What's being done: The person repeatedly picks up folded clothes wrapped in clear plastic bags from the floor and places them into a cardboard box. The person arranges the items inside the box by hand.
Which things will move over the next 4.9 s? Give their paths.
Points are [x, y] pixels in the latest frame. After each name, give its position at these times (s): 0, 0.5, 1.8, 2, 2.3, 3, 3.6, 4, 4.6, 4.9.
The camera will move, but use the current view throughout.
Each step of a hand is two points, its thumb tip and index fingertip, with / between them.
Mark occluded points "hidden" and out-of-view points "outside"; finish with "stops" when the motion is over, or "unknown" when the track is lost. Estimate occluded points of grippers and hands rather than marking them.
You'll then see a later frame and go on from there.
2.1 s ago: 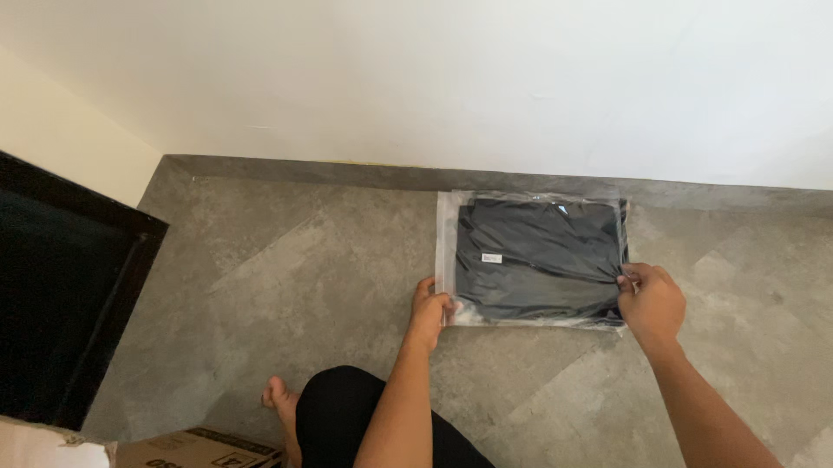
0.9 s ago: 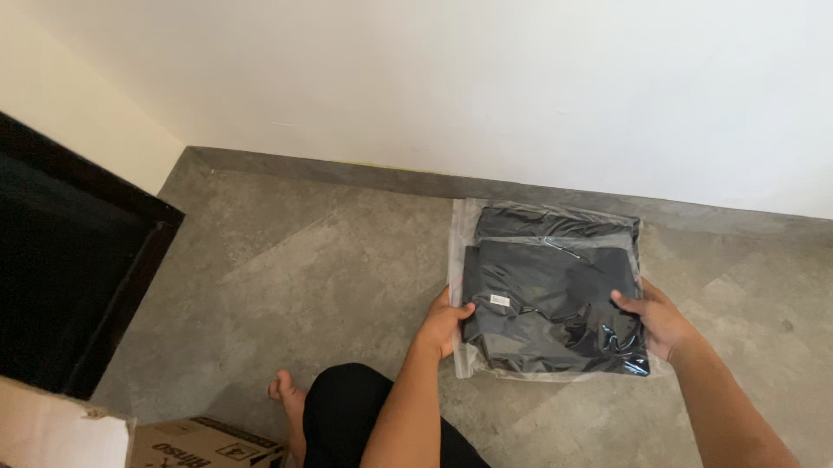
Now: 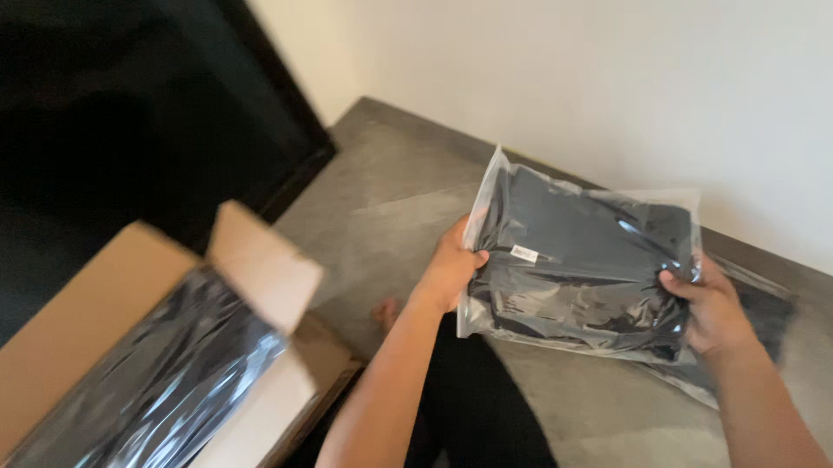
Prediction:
black folded garment in clear plastic bag: [586, 264] [435, 209] [218, 351] [222, 349] [199, 364] [206, 366] [226, 355] [211, 354] [186, 373] [220, 306]
left hand: [485, 253]/[484, 214] [312, 263]/[290, 208] outside outside/[83, 453] outside/[102, 433] outside/[106, 413] outside/[155, 399] [146, 462]/[115, 403] [188, 419]/[183, 368] [441, 365]/[448, 302]
right hand: [659, 279]/[668, 256] [493, 188]/[483, 155] [242, 289]/[215, 229] [261, 297]/[219, 237] [206, 348]/[169, 329] [262, 357]/[191, 331] [300, 341]/[230, 331] [261, 340]/[218, 331] [285, 297]/[269, 289] [451, 264]/[441, 256]

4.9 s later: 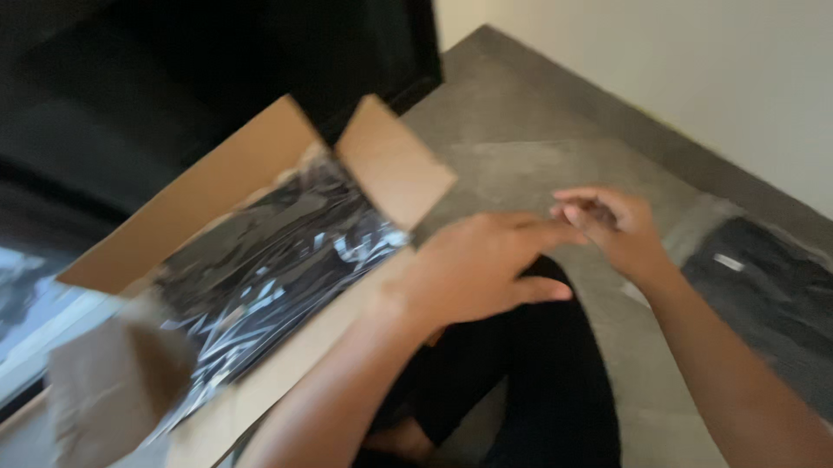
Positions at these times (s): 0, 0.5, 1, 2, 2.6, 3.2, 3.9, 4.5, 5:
black folded garment in clear plastic bag: [768, 306] [794, 323] [785, 328] [787, 342] [787, 344] [780, 340] stops
left hand: [566, 294]/[582, 237] [664, 312]/[645, 280] [651, 314]/[650, 307] [671, 301]/[657, 290] [658, 304]/[661, 293] [637, 302]/[632, 300] [635, 302]/[628, 304] [627, 309]/[625, 309] [630, 311]/[627, 309]
right hand: [568, 209]/[556, 200] outside [826, 405]/outside [828, 421]/outside outside [680, 247]/[680, 244] [697, 232]/[704, 235] [693, 246]/[685, 234] [669, 245]/[675, 244]

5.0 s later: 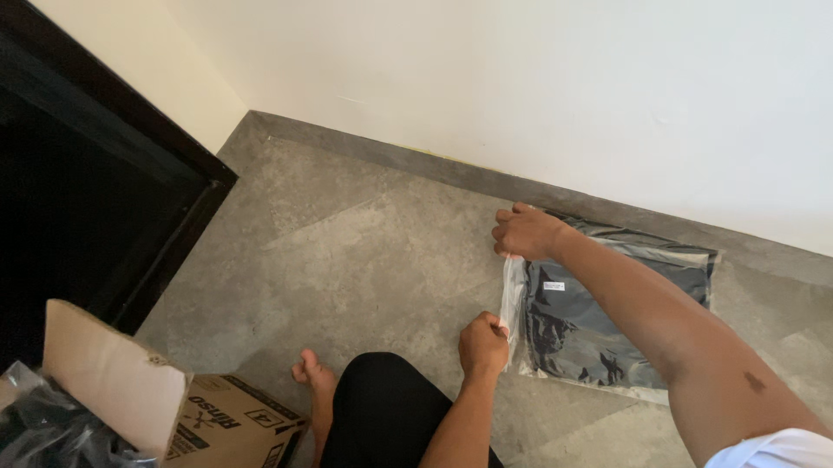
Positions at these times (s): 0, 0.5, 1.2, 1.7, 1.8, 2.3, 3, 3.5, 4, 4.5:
black folded garment in clear plastic bag: [609, 315] [608, 314] [607, 315] [606, 322] [603, 324] [606, 312] [605, 318] [607, 320] [599, 323] [572, 273]
left hand: [503, 331]/[501, 328] [502, 330]/[500, 328] [515, 326]/[502, 322] [520, 328]/[514, 315] [516, 329]/[506, 314] [515, 317]/[503, 308] [517, 326]/[516, 309] [513, 314]/[508, 309] [524, 303]/[526, 299] [456, 255]/[461, 230]
right hand: [507, 255]/[511, 251] [507, 262]/[512, 257] [598, 264]/[596, 238] [675, 334]/[705, 333] [683, 332]/[694, 341] [698, 322]/[705, 321] [673, 334]/[681, 306] [687, 329]/[675, 315] [669, 333]/[666, 308] [658, 284]/[655, 255]

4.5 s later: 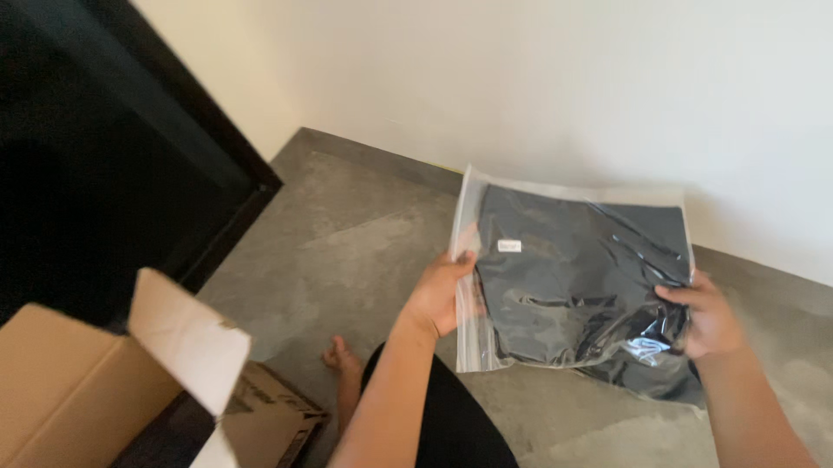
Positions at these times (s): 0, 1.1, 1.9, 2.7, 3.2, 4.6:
black folded garment in clear plastic bag: [577, 277] outside [142, 450] outside [161, 461] [140, 452]
left hand: [475, 252]/[480, 233] outside outside outside outside/[166, 454] [448, 324]/[443, 303]
right hand: [655, 293]/[652, 268] [171, 321]/[143, 290] [199, 374]/[182, 339] [207, 441]/[186, 435] [257, 409]/[180, 426] [487, 267]/[480, 254]

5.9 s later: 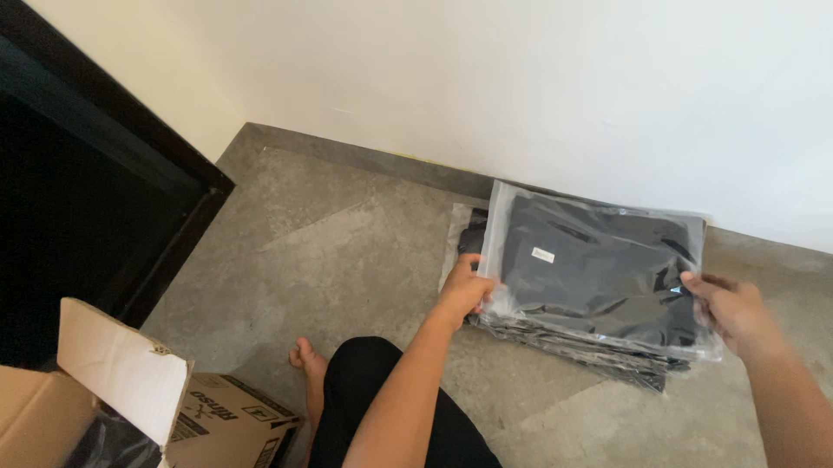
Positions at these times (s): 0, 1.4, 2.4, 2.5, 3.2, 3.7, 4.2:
black folded garment in clear plastic bag: [599, 273] [553, 263] outside outside outside outside outside
left hand: [485, 292]/[483, 261] [434, 249]/[447, 225] outside outside outside outside outside
right hand: [683, 276]/[692, 280] [642, 241]/[640, 229] [160, 307]/[126, 272] [117, 344]/[78, 305] [128, 422]/[76, 359] outside [239, 460]/[229, 458]

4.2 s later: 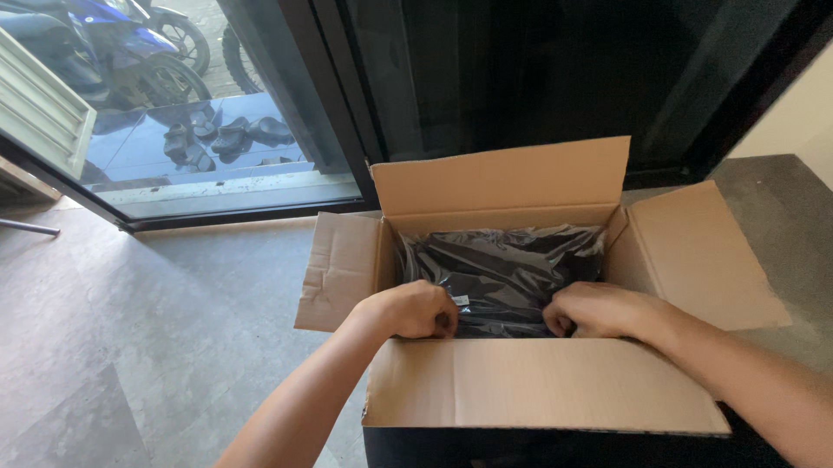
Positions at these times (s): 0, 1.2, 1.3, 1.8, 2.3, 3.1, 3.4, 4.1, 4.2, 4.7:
black folded garment in clear plastic bag: [505, 286] [505, 294] [503, 295] [500, 288] [490, 282] [548, 267] stops
left hand: [454, 338]/[453, 335] [442, 345]/[482, 296] [443, 348]/[482, 296] [438, 332]/[474, 294] [452, 315]/[462, 300] outside outside outside outside outside
right hand: [568, 344]/[563, 334] [565, 341]/[522, 294] [565, 342]/[521, 290] [554, 341]/[515, 305] [547, 326]/[524, 305] outside outside outside outside outside

